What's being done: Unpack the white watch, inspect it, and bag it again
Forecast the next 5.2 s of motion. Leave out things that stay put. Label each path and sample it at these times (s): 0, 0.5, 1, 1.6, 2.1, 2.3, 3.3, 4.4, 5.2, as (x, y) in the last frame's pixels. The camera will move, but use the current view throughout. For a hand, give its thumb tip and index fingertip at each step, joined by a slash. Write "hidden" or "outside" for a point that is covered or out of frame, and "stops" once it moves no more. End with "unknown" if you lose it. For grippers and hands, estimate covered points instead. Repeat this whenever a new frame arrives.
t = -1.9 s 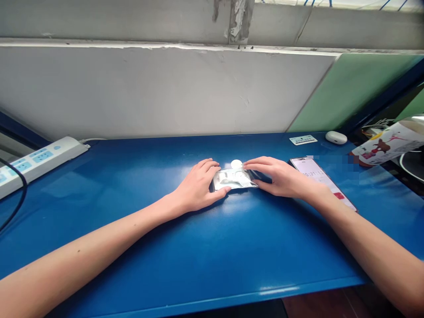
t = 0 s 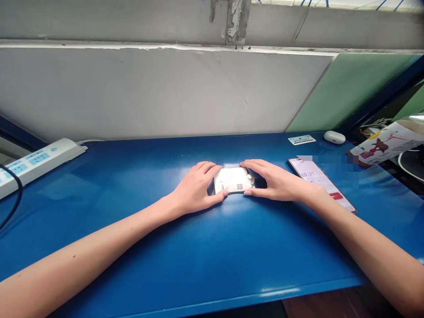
left hand: (227, 192)/(225, 171) (223, 184)/(217, 168) (228, 197)/(220, 172) (228, 194)/(218, 172) (228, 197)/(222, 173) (228, 196)/(224, 173) (228, 196)/(223, 174) (226, 196)/(225, 174) (224, 191)/(222, 173)
right hand: (247, 195)/(239, 167) (250, 195)/(242, 159) (251, 195)/(243, 165) (249, 196)/(243, 166) (248, 198)/(241, 168) (247, 195)/(240, 166) (247, 181)/(232, 174) (248, 179)/(229, 172) (247, 181)/(239, 177)

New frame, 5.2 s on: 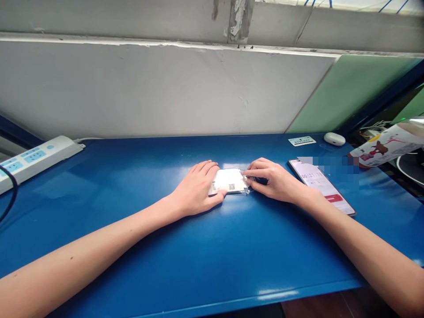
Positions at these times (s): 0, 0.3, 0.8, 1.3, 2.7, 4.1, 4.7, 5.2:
white wristwatch: hidden hidden hidden (243, 175) (248, 176) (270, 142) (253, 162) (248, 174)
left hand: (224, 191)/(222, 173) (228, 193)/(223, 173) (228, 193)/(225, 175) (227, 191)/(223, 171) (227, 192)/(224, 173) (228, 197)/(224, 168) (220, 177)/(219, 156) (229, 182)/(228, 180)
right hand: (247, 182)/(239, 178) (246, 185)/(238, 174) (242, 186)/(238, 181) (249, 179)/(243, 174) (245, 186)/(239, 175) (280, 145)/(272, 140) (260, 165)/(253, 159) (248, 178)/(250, 175)

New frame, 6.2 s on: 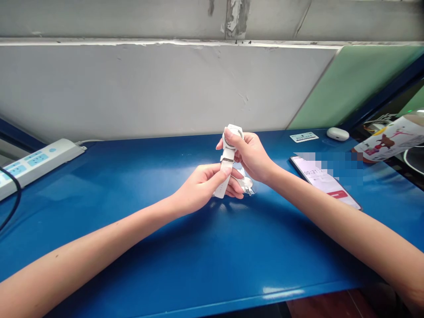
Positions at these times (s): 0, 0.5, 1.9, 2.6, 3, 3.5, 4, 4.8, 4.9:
white wristwatch: (233, 138) (226, 147) (223, 147) (224, 143) (226, 140) (227, 140) stops
left hand: (240, 167)/(244, 181) (241, 178)/(254, 185) (236, 174)/(246, 180) (234, 173)/(248, 184) (237, 170)/(248, 181) (241, 171)/(250, 177) (238, 173)/(250, 181) stops
right hand: (225, 127)/(221, 151) (224, 131)/(212, 155) (226, 133)/(208, 145) (228, 129)/(206, 142) (229, 127)/(208, 136) (225, 124)/(224, 138) (224, 130)/(206, 139) stops

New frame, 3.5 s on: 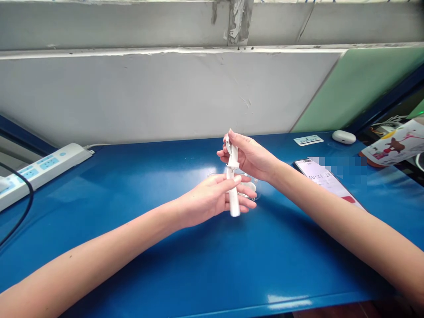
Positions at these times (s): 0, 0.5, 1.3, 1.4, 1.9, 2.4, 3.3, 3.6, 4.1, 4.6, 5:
white wristwatch: (229, 146) (230, 148) (230, 149) (231, 148) (244, 135) (233, 139) (224, 153) (229, 160) (232, 162) (229, 158) (228, 158)
left hand: (244, 177)/(253, 182) (241, 179)/(253, 186) (241, 178)/(252, 186) (241, 177)/(251, 186) (243, 176)/(254, 187) (228, 162)/(242, 164) (243, 172)/(246, 176) (246, 180)/(250, 185) (248, 181)/(254, 187) (244, 174)/(250, 185) (242, 175)/(245, 184)
right hand: (227, 130)/(226, 143) (226, 135)/(208, 144) (225, 136)/(209, 144) (224, 136)/(209, 143) (245, 123)/(234, 124) (231, 127)/(228, 132) (219, 142)/(219, 152) (228, 127)/(209, 149) (228, 129)/(209, 152) (229, 128)/(208, 149) (231, 124)/(209, 150)

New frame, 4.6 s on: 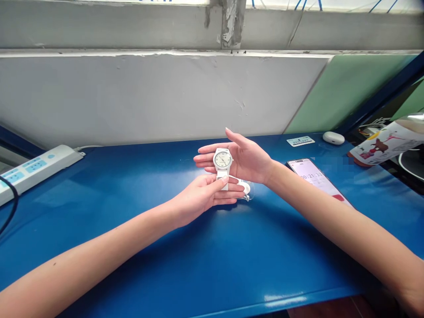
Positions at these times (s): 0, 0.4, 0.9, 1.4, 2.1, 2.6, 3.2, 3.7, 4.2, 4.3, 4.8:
clear plastic bag with white label: (240, 187) (240, 187) (240, 187) (240, 187) (229, 191) (227, 188) stops
white wristwatch: (223, 160) (222, 159) (224, 153) (221, 157) (241, 173) (245, 173) (253, 172) (244, 177) (241, 182) stops
left hand: (237, 176)/(243, 186) (235, 176)/(239, 185) (229, 168)/(232, 177) (211, 169)/(217, 162) (231, 199)/(226, 166) (228, 198)/(228, 174) (225, 193)/(224, 175) (226, 195)/(226, 176) (226, 198)/(230, 177) stops
right hand: (223, 130)/(202, 151) (224, 126)/(202, 152) (224, 128)/(208, 144) (224, 143)/(220, 151) (250, 173)/(246, 167) (252, 172)/(248, 167) (260, 170)/(255, 167) (247, 177)/(244, 174) (246, 181)/(239, 178) (247, 184)/(238, 178) (247, 188)/(238, 185)

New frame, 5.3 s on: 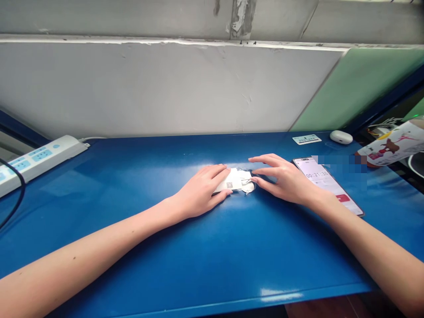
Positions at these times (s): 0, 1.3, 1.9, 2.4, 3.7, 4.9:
right hand: (255, 180)/(249, 179) (252, 181)/(247, 178) (246, 187)/(240, 181) (244, 188)/(235, 178) (244, 188)/(232, 180) (236, 198)/(229, 179)

